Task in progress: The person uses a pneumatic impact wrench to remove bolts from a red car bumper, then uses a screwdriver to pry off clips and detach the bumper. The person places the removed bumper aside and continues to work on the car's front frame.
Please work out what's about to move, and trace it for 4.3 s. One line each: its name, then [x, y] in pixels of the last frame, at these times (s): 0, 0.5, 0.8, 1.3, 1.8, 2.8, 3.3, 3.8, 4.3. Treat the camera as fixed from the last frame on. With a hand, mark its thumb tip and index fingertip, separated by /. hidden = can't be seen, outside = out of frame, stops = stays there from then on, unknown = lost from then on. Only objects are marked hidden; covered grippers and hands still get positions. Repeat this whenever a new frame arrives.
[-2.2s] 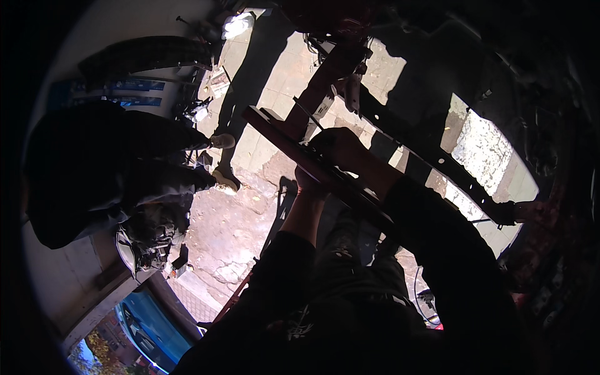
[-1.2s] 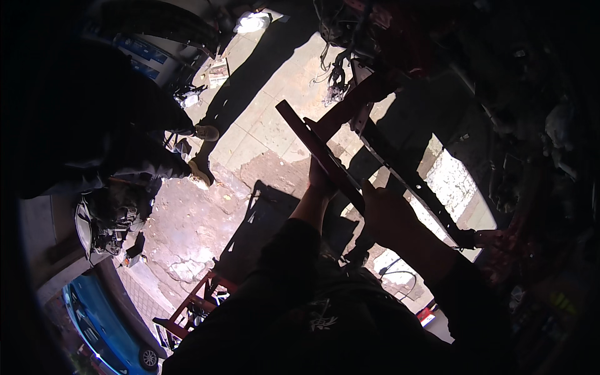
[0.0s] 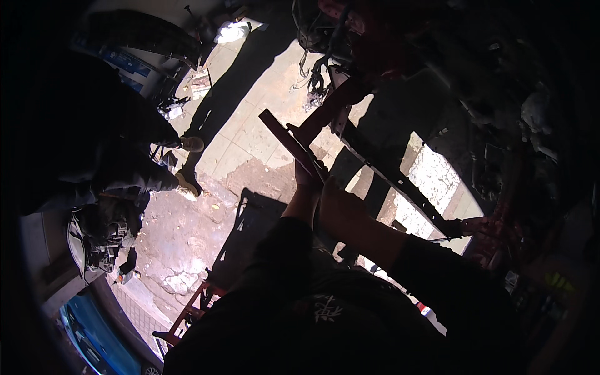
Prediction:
red metal bumper beam: [314, 172] [368, 222] [365, 220] [371, 228] [343, 224] [411, 275] [380, 319] [309, 367] [256, 364]
long screwdriver: [323, 182] [339, 158] [344, 158] [344, 160] [365, 217] [456, 290] hidden hidden hidden
left hand: [300, 152]/[308, 153] [300, 150]/[313, 154] [299, 149]/[312, 153] [302, 154]/[317, 163] [291, 171]/[304, 176] [301, 177]/[311, 182] [225, 293]/[245, 286] [195, 369]/[206, 361] outside
right hand: [328, 200]/[337, 183] [360, 183]/[353, 173] [365, 174]/[352, 156] [363, 174]/[358, 164] [381, 224]/[376, 213] [455, 296]/[455, 293] [424, 311]/[424, 306] [402, 332]/[403, 329] [372, 347]/[372, 341]

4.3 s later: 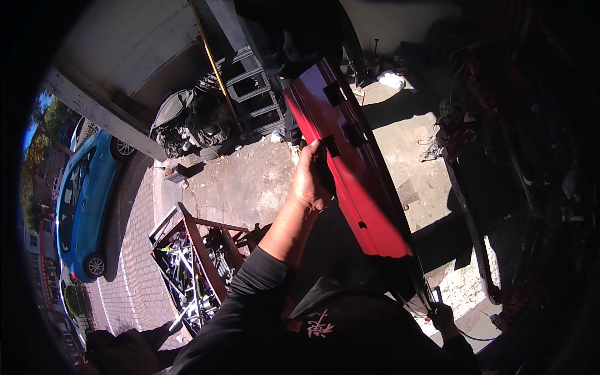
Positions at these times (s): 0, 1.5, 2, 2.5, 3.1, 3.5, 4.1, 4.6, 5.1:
red metal bumper beam: [370, 206] [107, 183] [97, 170] [95, 154] [100, 138] [104, 133] [109, 133] stops
long screwdriver: hidden [219, 153] [195, 136] [175, 138] [159, 140] [148, 143] [133, 148] hidden hidden
left hand: [314, 142]/[333, 138] [79, 166]/[81, 161] [79, 163]/[80, 167] [81, 150]/[84, 148] [92, 136]/[95, 136] [101, 132]/[104, 132] [107, 131]/[109, 132] stops
right hand: [426, 316]/[430, 307] [214, 156]/[216, 159] [197, 136]/[198, 136] [188, 140]/[191, 139] [156, 144]/[160, 142] [135, 151]/[139, 148] [130, 150]/[134, 148] [133, 154]/[137, 151] [134, 156]/[138, 153]

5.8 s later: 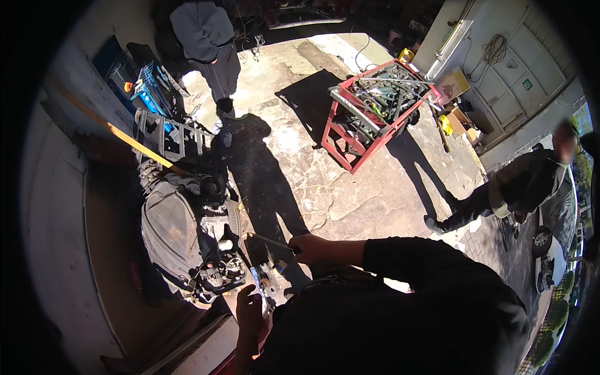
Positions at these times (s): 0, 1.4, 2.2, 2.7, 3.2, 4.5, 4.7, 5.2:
long screwdriver: [289, 247] [352, 65] [403, 52] [432, 53] [451, 68] [411, 49] [404, 46] [396, 40]
red tool cart: [380, 103] [399, 70] [432, 58] [451, 60] [462, 68] [470, 82] [462, 110] [462, 110]
blue air hose: [357, 58] [357, 58] [357, 58] [357, 58] [357, 58] [357, 58] [357, 58] [393, 34]
left hand: [257, 296]/[253, 286] [357, 64]/[349, 65] [405, 51]/[399, 52] [433, 53]/[429, 55] [454, 68]/[449, 69] [426, 56]/[423, 57] [407, 47]/[406, 48] [402, 42]/[398, 45]
right hand: [296, 257]/[291, 250] [383, 81]/[385, 84] [424, 67]/[425, 69] [451, 71]/[450, 72] [472, 85]/[472, 86] [494, 85]/[494, 85] [458, 57]/[458, 55] [409, 48]/[407, 48]

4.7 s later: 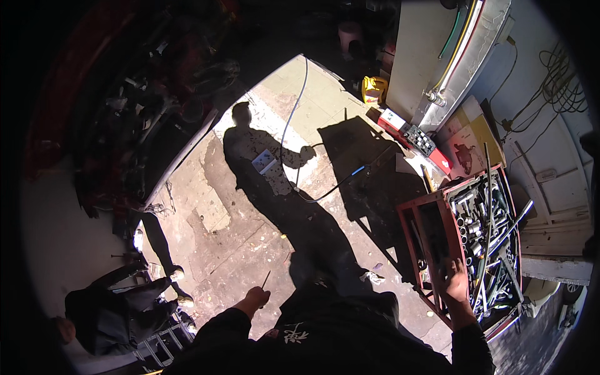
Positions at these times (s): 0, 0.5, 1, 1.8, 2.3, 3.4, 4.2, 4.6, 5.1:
long screwdriver: [263, 285] [248, 255] [270, 177] [224, 194] [171, 211] [196, 191] [226, 121] [199, 146] [161, 134]
blue air hose: [283, 172] [283, 149] [301, 127] [359, 125] stops
left hand: [268, 292]/[263, 302] [263, 254]/[259, 260] [280, 177]/[279, 185] [233, 191]/[232, 200] [177, 206]/[178, 213] [201, 186]/[204, 190] [234, 118]/[235, 123] [204, 141]/[206, 148] [165, 126]/[170, 126]
right hand: [443, 270]/[445, 263] [323, 166]/[322, 161] [397, 125]/[401, 133] [387, 140]/[390, 142] [298, 146]/[302, 147] [304, 166]/[310, 169] [339, 77]/[346, 80] [300, 95]/[304, 96] [192, 79]/[193, 81]

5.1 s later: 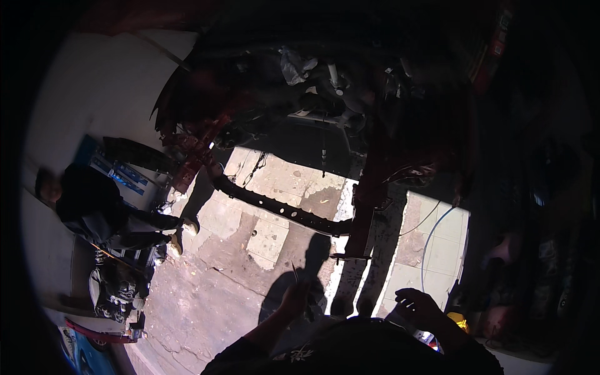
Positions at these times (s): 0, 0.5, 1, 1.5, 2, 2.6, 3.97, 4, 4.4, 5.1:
long screwdriver: [297, 281] [220, 241] [177, 210] [186, 178] [198, 157] [231, 133] [278, 151] stops
clear plastic bag: [295, 66] [295, 66] [278, 65] [297, 74] [308, 62] [309, 72] stops
left hand: [311, 285]/[317, 285] [248, 240]/[248, 233] [180, 203]/[190, 210] [192, 172]/[200, 178] [202, 153]/[210, 161] [240, 132]/[244, 132] [272, 75]/[271, 69] [273, 73]/[271, 68] [267, 62]/[267, 63] [271, 67]/[270, 64]
right hand: [398, 311]/[399, 295] [262, 255]/[266, 237] [264, 72]/[272, 62] [286, 70]/[288, 67] [301, 57]/[298, 51] [233, 138]/[239, 136] [270, 152]/[274, 158] stops

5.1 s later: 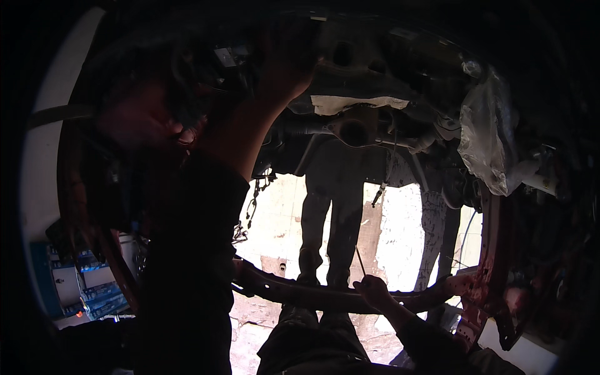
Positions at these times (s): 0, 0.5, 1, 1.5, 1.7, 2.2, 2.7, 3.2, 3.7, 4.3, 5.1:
long screwdriver: [365, 275] [372, 182] [349, 101] [357, 114] [361, 120] [370, 138] [364, 124] [361, 132] [359, 141] [359, 168] [384, 160]
dark molded heat shield panel: [352, 58] [354, 70] [345, 63] [346, 134] [344, 134] [342, 79] [341, 56] [341, 61] [345, 70] [342, 115] [344, 110]
left hand: [321, 57]/[314, 45] [317, 89]/[304, 64] [317, 74]/[315, 60] [316, 139]/[322, 134] [314, 143]/[319, 139] [316, 106]/[312, 97] [310, 63]/[300, 49] [310, 69]/[303, 68] [309, 88]/[301, 85] [318, 134]/[309, 120] [324, 149]/[321, 139]
right hand: [353, 284]/[362, 289] [372, 185]/[374, 170] [355, 107]/[353, 98] [354, 131]/[353, 121] [359, 141]/[359, 133] [377, 137]/[369, 106] [374, 126]/[366, 98] [367, 134]/[360, 111] [362, 142]/[353, 117] [364, 168]/[351, 142] [354, 188]/[355, 179]

